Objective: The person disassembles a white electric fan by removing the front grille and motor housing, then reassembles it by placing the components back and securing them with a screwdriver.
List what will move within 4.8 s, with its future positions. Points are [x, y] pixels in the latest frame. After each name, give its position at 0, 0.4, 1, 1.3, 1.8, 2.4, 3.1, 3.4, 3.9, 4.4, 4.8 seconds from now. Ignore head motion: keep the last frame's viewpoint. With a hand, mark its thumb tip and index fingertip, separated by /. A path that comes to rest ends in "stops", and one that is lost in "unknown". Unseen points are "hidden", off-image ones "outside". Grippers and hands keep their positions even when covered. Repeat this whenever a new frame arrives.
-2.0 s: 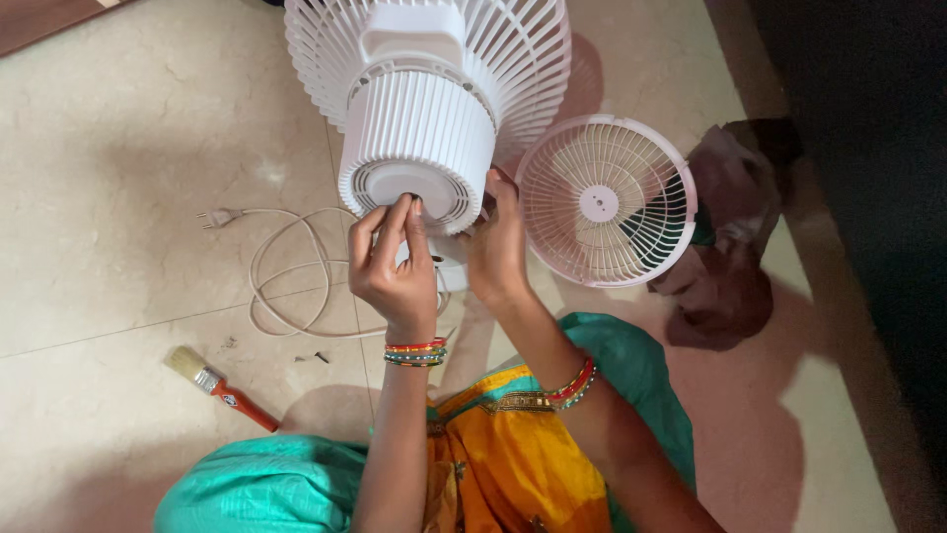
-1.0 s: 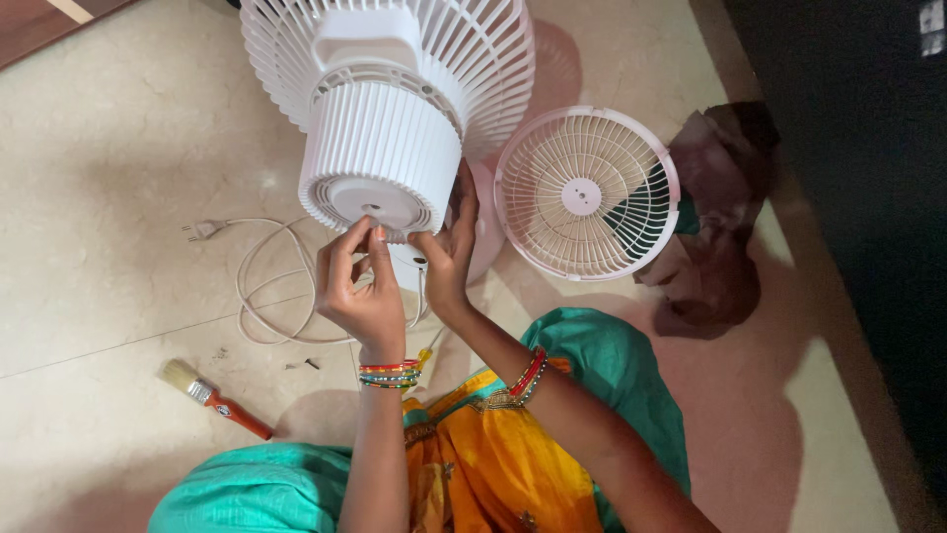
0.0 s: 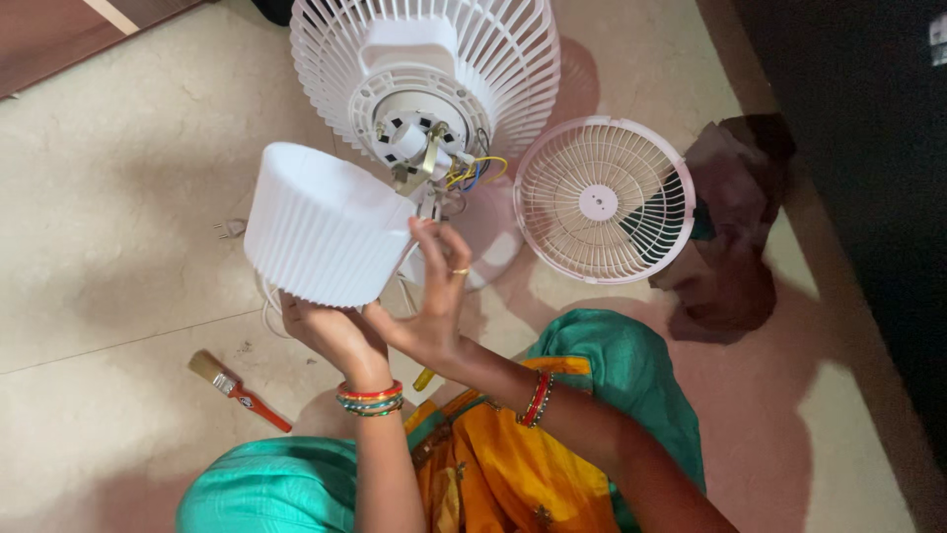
white ribbed motor housing cover: [326, 225] [309, 253] [380, 309] [403, 319] [439, 333] [450, 327] [456, 324] stops
left hand: [313, 274]/[317, 256] [364, 297]/[355, 286] [357, 338]/[368, 322] [369, 333]/[382, 324] [395, 351]/[398, 337] [404, 342]/[400, 335] [404, 346]/[402, 333] [410, 342]/[409, 333] [406, 346]/[404, 347] stops
right hand: [373, 291]/[412, 226] [342, 332]/[305, 300] [377, 353]/[367, 332] [402, 361]/[385, 325] [450, 306]/[435, 307] [458, 302]/[438, 307] [471, 299]/[458, 294] stops

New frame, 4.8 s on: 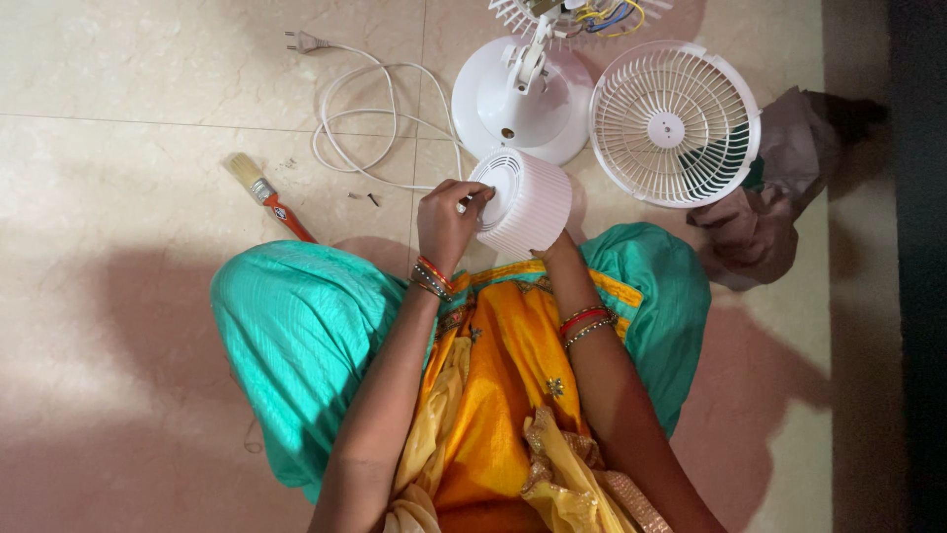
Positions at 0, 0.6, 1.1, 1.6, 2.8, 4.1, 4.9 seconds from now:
white ribbed motor housing cover: [524, 201] [521, 207] [514, 186] [505, 189] [471, 145] stops
small metal screw: [493, 190] [485, 176] [478, 164] [540, 15] outside outside outside
left hand: [488, 193]/[486, 187] [487, 197]/[487, 193] [474, 167]/[469, 161] [533, 26]/[529, 12] [548, 3]/outside outside/[535, 5] outside/[538, 3]
right hand: [531, 196]/[516, 195] [528, 195]/[513, 192] [546, 177]/[526, 167] [512, 179]/[503, 173] [496, 192]/[486, 192] [494, 198]/[485, 192] [494, 195]/[478, 186]

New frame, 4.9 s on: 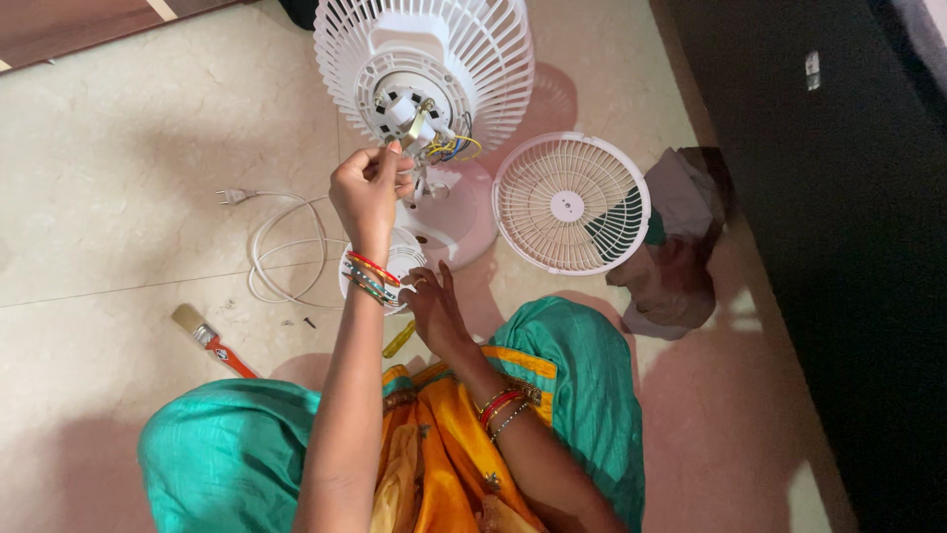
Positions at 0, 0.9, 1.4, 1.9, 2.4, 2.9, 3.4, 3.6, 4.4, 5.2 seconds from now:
left hand: [393, 143]/[401, 154] [406, 160]/[393, 146] [404, 162]/[395, 143] [405, 161]/[393, 146] [408, 148]/[397, 152] [405, 153]/[406, 152] [398, 140]/[406, 159] [405, 140]/[406, 154] [404, 142]/[405, 162] [407, 149]/[397, 157]

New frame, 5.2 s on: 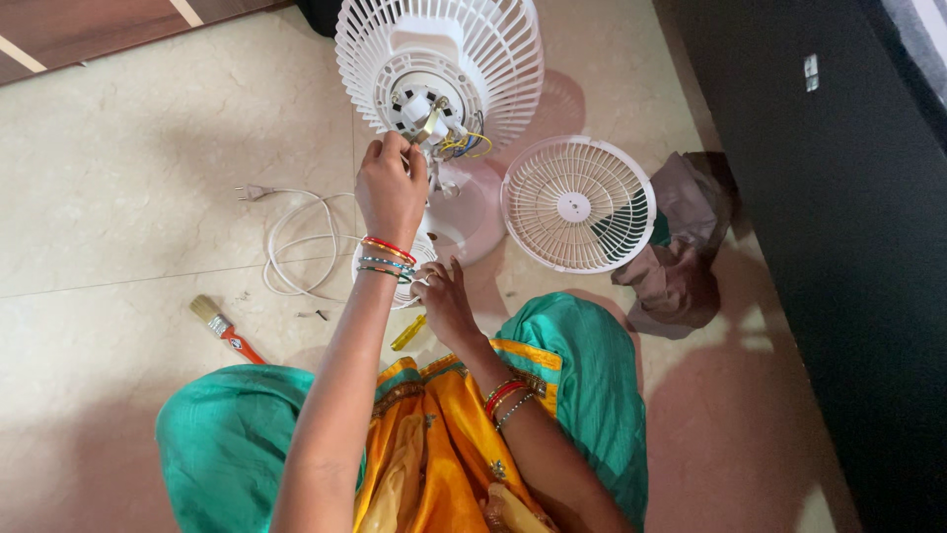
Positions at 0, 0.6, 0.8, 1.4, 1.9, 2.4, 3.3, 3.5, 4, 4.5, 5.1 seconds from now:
white ribbed motor housing cover: [397, 264] [401, 265] [398, 264] [384, 253] [283, 231] [287, 228] [331, 247] [332, 248] [331, 245] [327, 245] [283, 178]
white table fan body: [432, 110] [432, 110] [432, 110] [432, 110] [446, 112] [445, 129] [436, 148] stops
left hand: [417, 147]/[407, 155] [407, 192]/[398, 198] [392, 233]/[382, 240] [381, 290]/[368, 267] [296, 256]/[269, 247] [300, 254]/[274, 245] [352, 289]/[341, 276] [353, 287]/[343, 276] [354, 282]/[345, 274] [349, 283]/[336, 271] [260, 224]/[256, 216]
right hand: [426, 299]/[418, 297] [423, 299]/[416, 298] [423, 300]/[414, 295] [421, 277]/[420, 263] [419, 213]/[444, 184] [413, 230]/[436, 203] [464, 209]/[478, 180] [477, 187]/[487, 168] [482, 176]/[478, 136] [453, 169]/[464, 142] [469, 173]/[473, 148]

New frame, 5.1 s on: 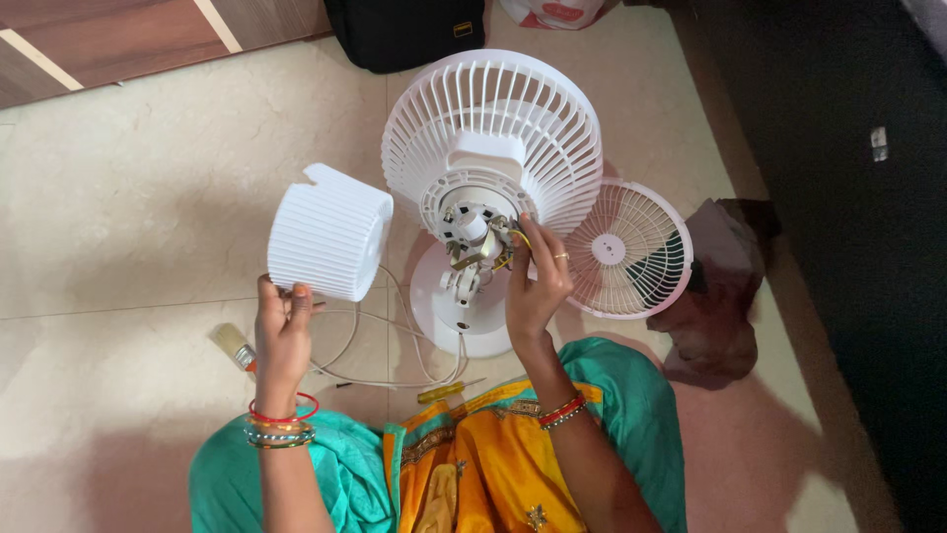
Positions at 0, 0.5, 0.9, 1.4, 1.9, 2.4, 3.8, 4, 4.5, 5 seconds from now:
white ribbed motor housing cover: [330, 234] [372, 235] [373, 240] [384, 257] [458, 262] [414, 257] [410, 251] [430, 270] [471, 263] [459, 241]
left hand: [308, 282]/[301, 270] [330, 300]/[346, 268] [328, 300]/[346, 272] [336, 309]/[357, 278] [390, 313]/[425, 278] [350, 294]/[382, 269] [344, 291]/[379, 264] [360, 298]/[388, 269] [414, 299]/[413, 231] [405, 271]/[401, 213]
right hand: [520, 239]/[526, 216] [510, 247]/[515, 221] [517, 238]/[528, 216] [520, 227]/[527, 222] [539, 231]/[520, 205] [542, 251]/[530, 214] [544, 259]/[534, 234] [552, 258]/[532, 228] [546, 277]/[533, 224] [493, 294]/[533, 217]

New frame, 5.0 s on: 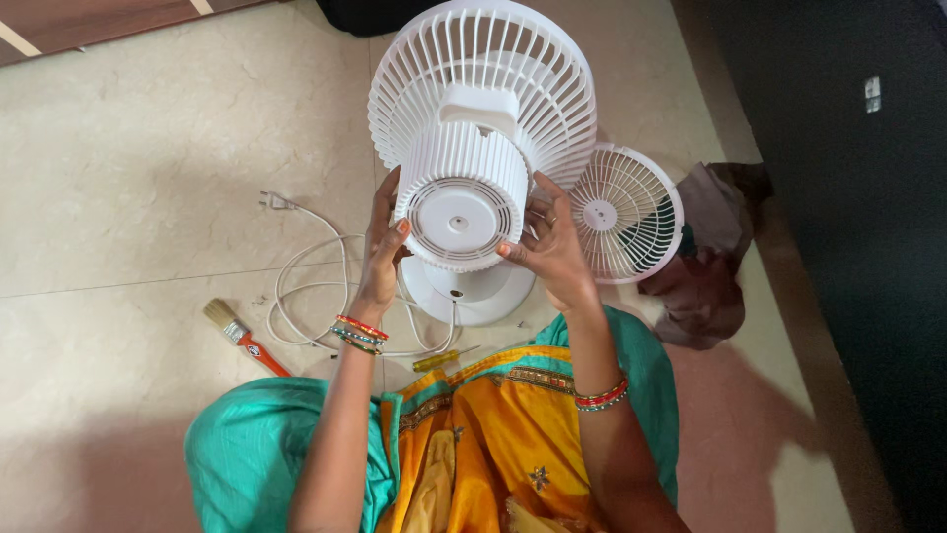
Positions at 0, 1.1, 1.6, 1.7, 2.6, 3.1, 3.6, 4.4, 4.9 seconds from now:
white ribbed motor housing cover: [462, 197] [472, 198] [478, 194] [478, 191] [479, 186] [498, 175] [499, 172] [498, 172] [478, 177]
left hand: [407, 226]/[400, 168] [433, 241]/[410, 184] [442, 240]/[416, 184] [442, 237]/[414, 181] [447, 238]/[412, 175] [437, 231]/[435, 202] [483, 243]/[472, 230] [445, 234]/[445, 216] [443, 234]/[408, 180]
right hand: [497, 250]/[536, 173] [504, 239]/[545, 190] [513, 232]/[539, 193] [512, 232]/[539, 193] [515, 228]/[515, 212] [544, 208]/[531, 196] [546, 202]/[538, 189] [528, 209]/[544, 187] [517, 208]/[535, 195]

